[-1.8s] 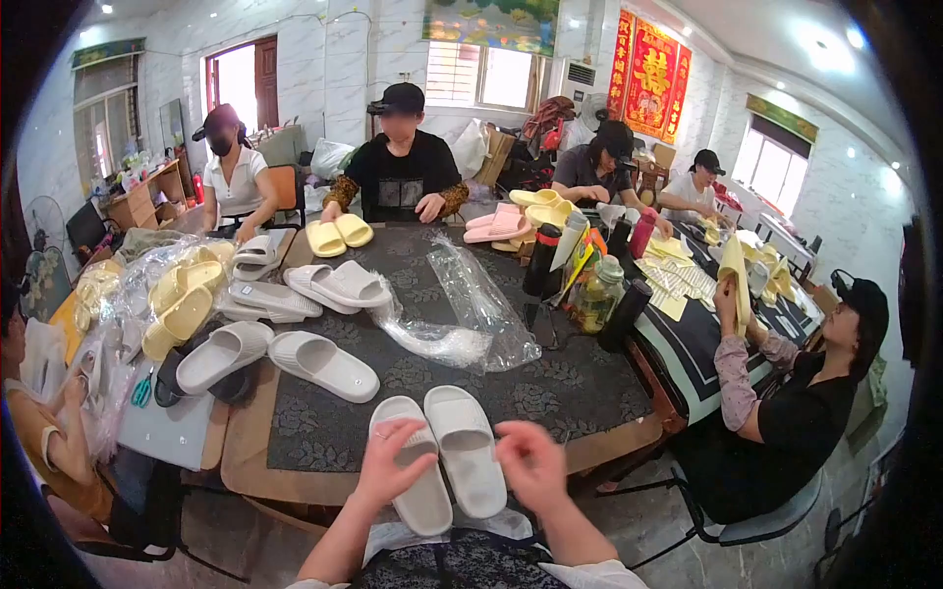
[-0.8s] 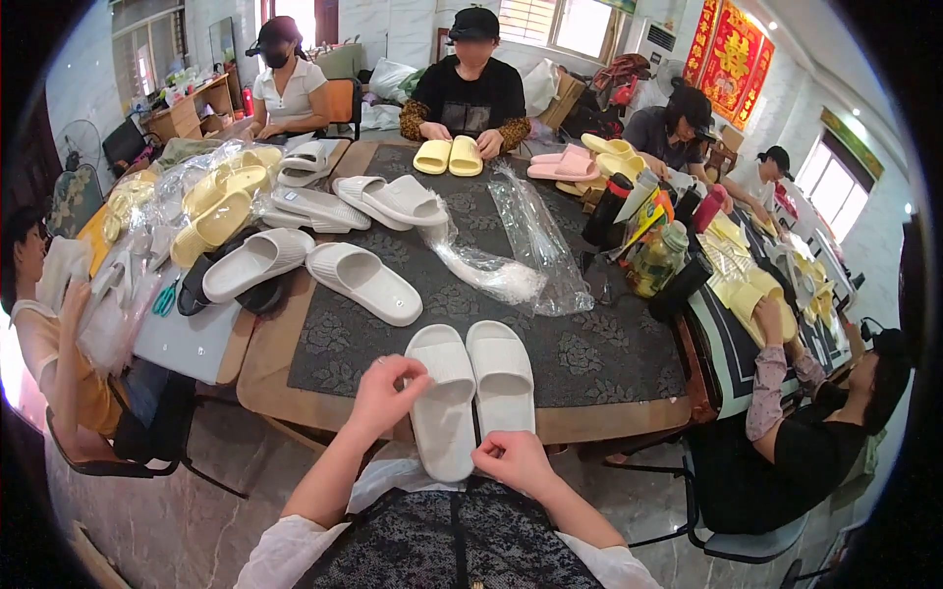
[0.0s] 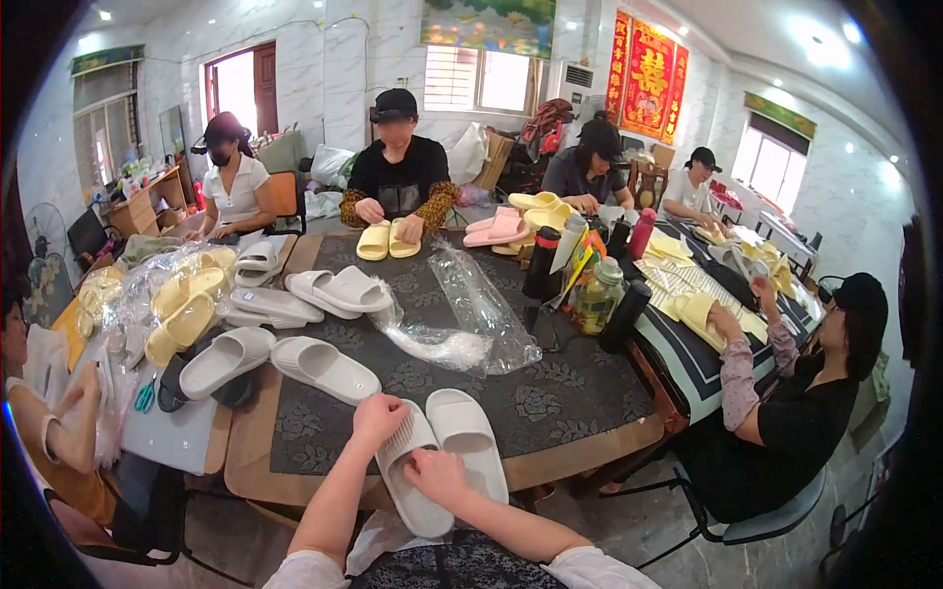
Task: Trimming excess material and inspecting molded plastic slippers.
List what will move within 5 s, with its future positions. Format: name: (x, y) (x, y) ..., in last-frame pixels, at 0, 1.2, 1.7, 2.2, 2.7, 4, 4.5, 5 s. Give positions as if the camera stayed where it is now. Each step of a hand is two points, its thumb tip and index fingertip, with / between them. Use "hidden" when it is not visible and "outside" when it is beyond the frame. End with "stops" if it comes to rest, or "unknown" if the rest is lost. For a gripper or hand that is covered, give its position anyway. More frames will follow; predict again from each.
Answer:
left hand: (407, 408)/(401, 408) (443, 397)/(444, 398) (453, 403)/(453, 401) (455, 404)/(456, 404) (428, 385)/(434, 386) (431, 388)/(434, 381) stops
right hand: (406, 464)/(416, 464) (493, 450)/(490, 457) (451, 447)/(452, 451) (457, 443)/(455, 442) (450, 428)/(454, 415) (443, 395)/(442, 394) stops

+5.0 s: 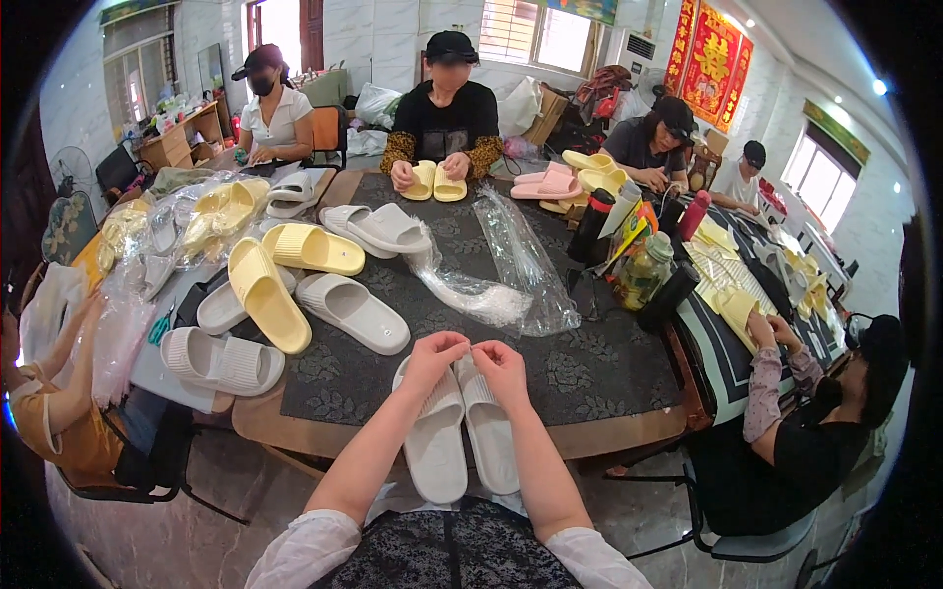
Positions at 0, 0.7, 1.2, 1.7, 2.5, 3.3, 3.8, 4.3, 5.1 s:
left hand: (465, 346)/(467, 342) (468, 355)/(467, 355) (466, 351)/(466, 355) (465, 357)/(463, 361) (464, 345)/(466, 347) stops

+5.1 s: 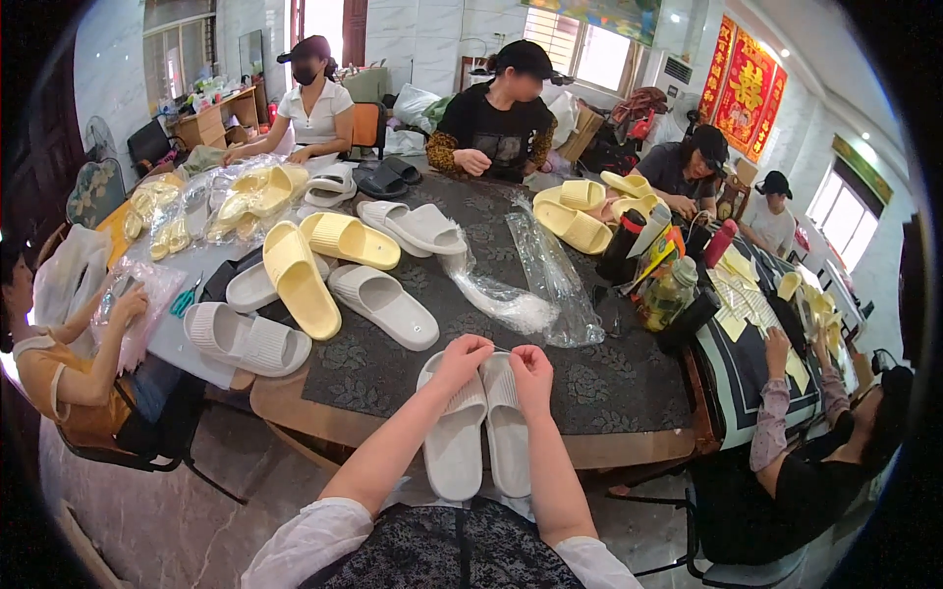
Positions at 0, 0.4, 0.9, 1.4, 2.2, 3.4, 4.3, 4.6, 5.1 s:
light gray slipper: (452, 427) (452, 427) (452, 427) (451, 422) (644, 401) (760, 341) stops
light gray slipper: (507, 424) (507, 424) (507, 424) (507, 421) (681, 405) (784, 331) stops
light gray slipper: (221, 333) (221, 333) (221, 333) (243, 367) (466, 389) (369, 386) (454, 412) stops
light gray slipper: (276, 349) (276, 349) (276, 349) (302, 383) (496, 451) (509, 436) (514, 413) stops
left hand: (491, 349)/(490, 346) (484, 336)/(486, 332) (281, 337)/(245, 317) (309, 392)/(265, 366) (493, 487)/(488, 429) (352, 383)/(328, 344) (446, 394)/(457, 367) stops
right hand: (513, 354)/(514, 351) (511, 353)/(512, 349) (504, 390)/(511, 388) (458, 423)/(488, 417) (661, 397)/(673, 397) (523, 437)/(526, 415) (559, 349)/(561, 343) (547, 330)/(550, 326) (556, 330)/(555, 331)

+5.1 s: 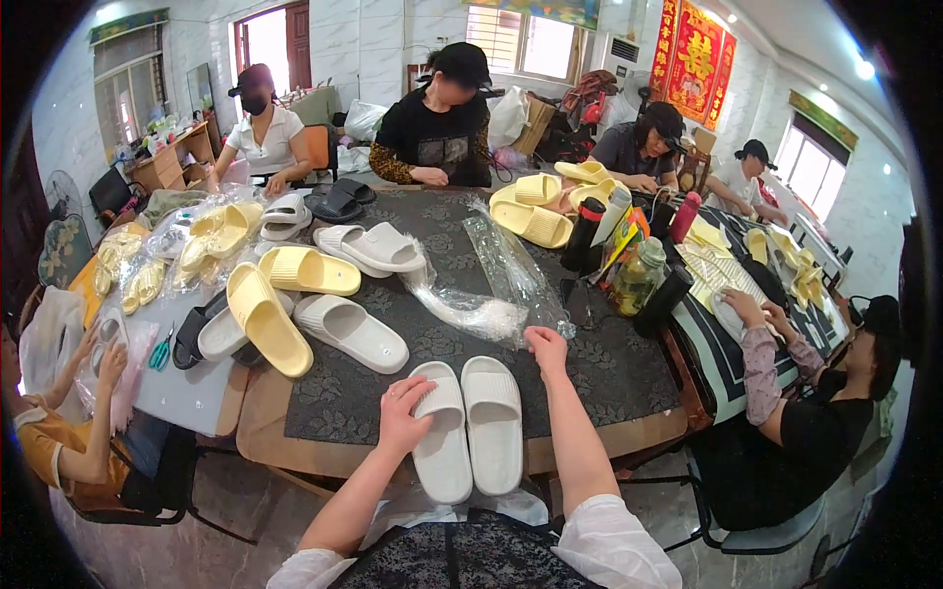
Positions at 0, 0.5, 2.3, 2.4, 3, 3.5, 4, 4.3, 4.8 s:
thin clear plastic tie: (522, 333) (631, 382) hidden hidden hidden hidden (530, 456) (537, 429) (500, 443)
left hand: (429, 415)/(433, 386) (429, 416)/(432, 387) (412, 387)/(421, 369) (413, 385)/(425, 370) (407, 388)/(417, 382) (401, 371)/(403, 369) (395, 347)/(399, 347) (404, 355)/(408, 353) (450, 357)/(449, 354)
right hand: (528, 331)/(528, 332) (672, 373)/(665, 377) (443, 433)/(454, 436) (439, 430)/(451, 432) (435, 420)/(446, 425) (441, 427)/(450, 424) (533, 458)/(536, 458) (556, 432)/(556, 433) (503, 443)/(505, 449)

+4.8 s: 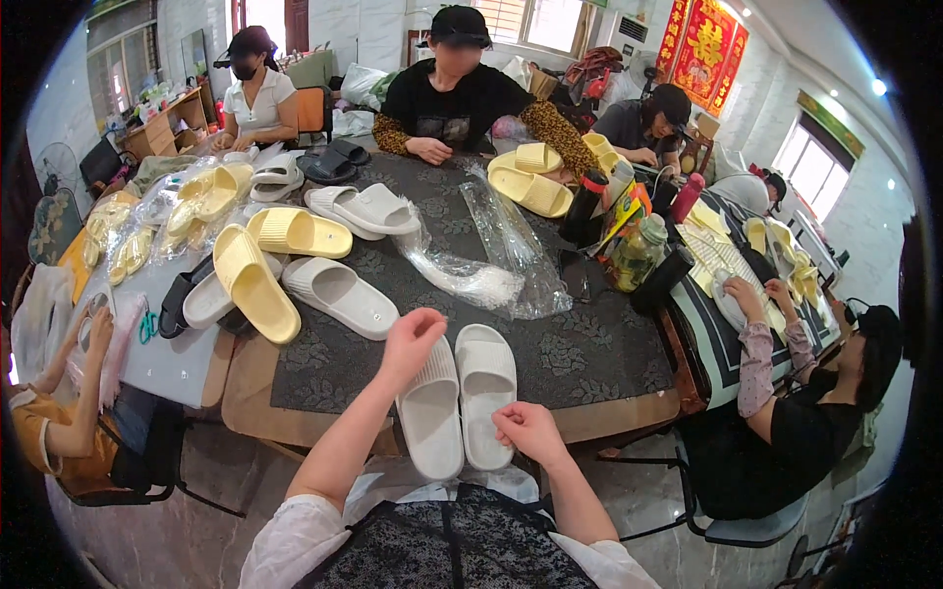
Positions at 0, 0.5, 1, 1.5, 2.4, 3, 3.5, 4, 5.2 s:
thin clear plastic tie: (492, 417) (481, 389) (470, 362) (459, 335) (465, 318) (461, 328) (464, 330) (468, 333) (472, 331)
left hand: (443, 325)/(442, 322) (483, 352)/(478, 349) (485, 355)/(481, 354) (455, 319)/(457, 318) (443, 312)/(447, 309) (452, 319)/(459, 317) (454, 323)/(459, 320) (460, 330)/(464, 329) (466, 330)/(468, 328)
right hand: (495, 417)/(497, 423) (474, 380)/(473, 388) (477, 391)/(474, 393) (472, 429)/(478, 406) (468, 333)/(469, 328) (466, 336)/(464, 335) (468, 335)/(467, 332) stops

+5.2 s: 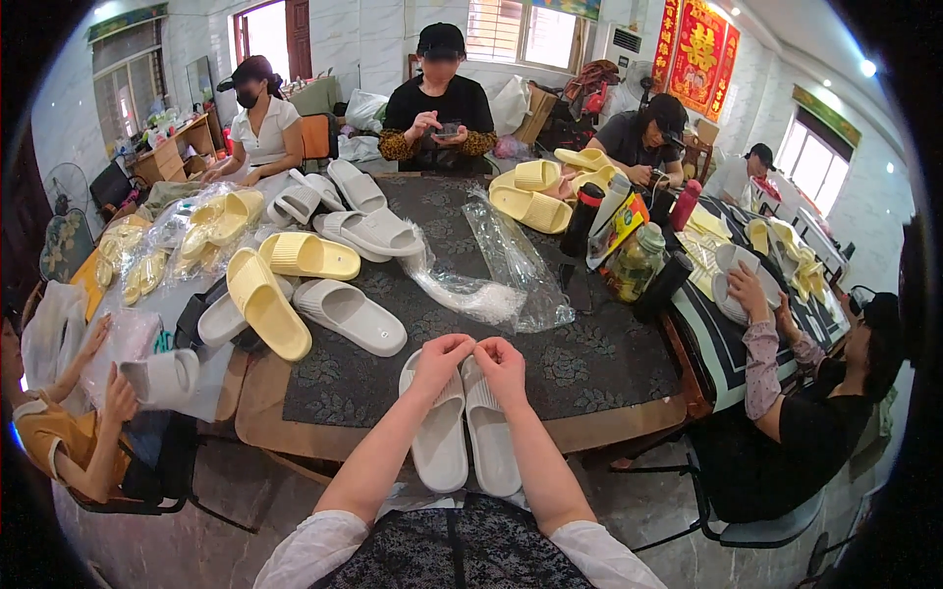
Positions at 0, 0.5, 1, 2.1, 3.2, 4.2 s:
light gray slipper: (438, 423) (438, 423) (438, 423) (426, 422) (617, 376) (617, 376)
light gray slipper: (492, 426) (492, 426) (492, 426) (489, 425) (750, 295) (750, 295)
light gray slipper: (144, 381) (144, 381) (144, 381) (259, 421) (425, 392) (384, 430)
light gray slipper: (175, 375) (175, 375) (175, 375) (334, 431) (465, 448) (494, 459)
left hand: (470, 343)/(472, 342) (468, 345)/(471, 343) (458, 336)/(461, 333) (350, 431)/(318, 401) (445, 400)/(421, 351) (389, 418)/(384, 379)
right hand: (477, 346)/(477, 349) (476, 348)/(477, 351) (476, 347)/(476, 347) (442, 435)/(478, 422) (514, 414)/(522, 393) (513, 441)/(511, 418)

